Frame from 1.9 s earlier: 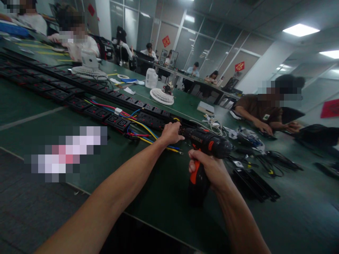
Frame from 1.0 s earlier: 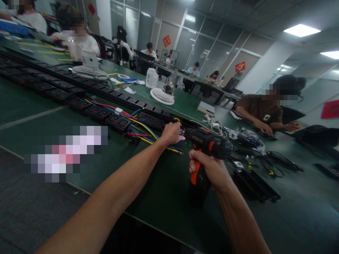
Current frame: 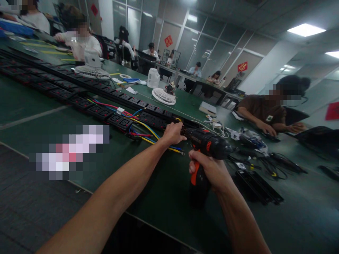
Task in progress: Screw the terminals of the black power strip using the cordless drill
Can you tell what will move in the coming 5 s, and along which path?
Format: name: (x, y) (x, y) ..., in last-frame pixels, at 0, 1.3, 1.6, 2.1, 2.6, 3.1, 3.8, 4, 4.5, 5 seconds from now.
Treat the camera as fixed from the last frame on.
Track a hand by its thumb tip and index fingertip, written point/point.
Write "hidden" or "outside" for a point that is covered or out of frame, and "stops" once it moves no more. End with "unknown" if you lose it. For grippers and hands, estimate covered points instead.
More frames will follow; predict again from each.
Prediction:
black and orange cordless drill: (205, 147) (207, 147) (207, 147) (207, 149) (214, 153) (207, 156) (190, 164) (190, 165) (187, 168) (188, 168)
right hand: (188, 152)/(190, 158) (190, 151)/(192, 158) (190, 151)/(192, 158) (189, 153)/(193, 158) (194, 154)/(199, 158) (198, 163)/(201, 138) (194, 173)/(192, 143) (193, 173)/(191, 143) (196, 175)/(190, 147) (198, 174)/(190, 146)

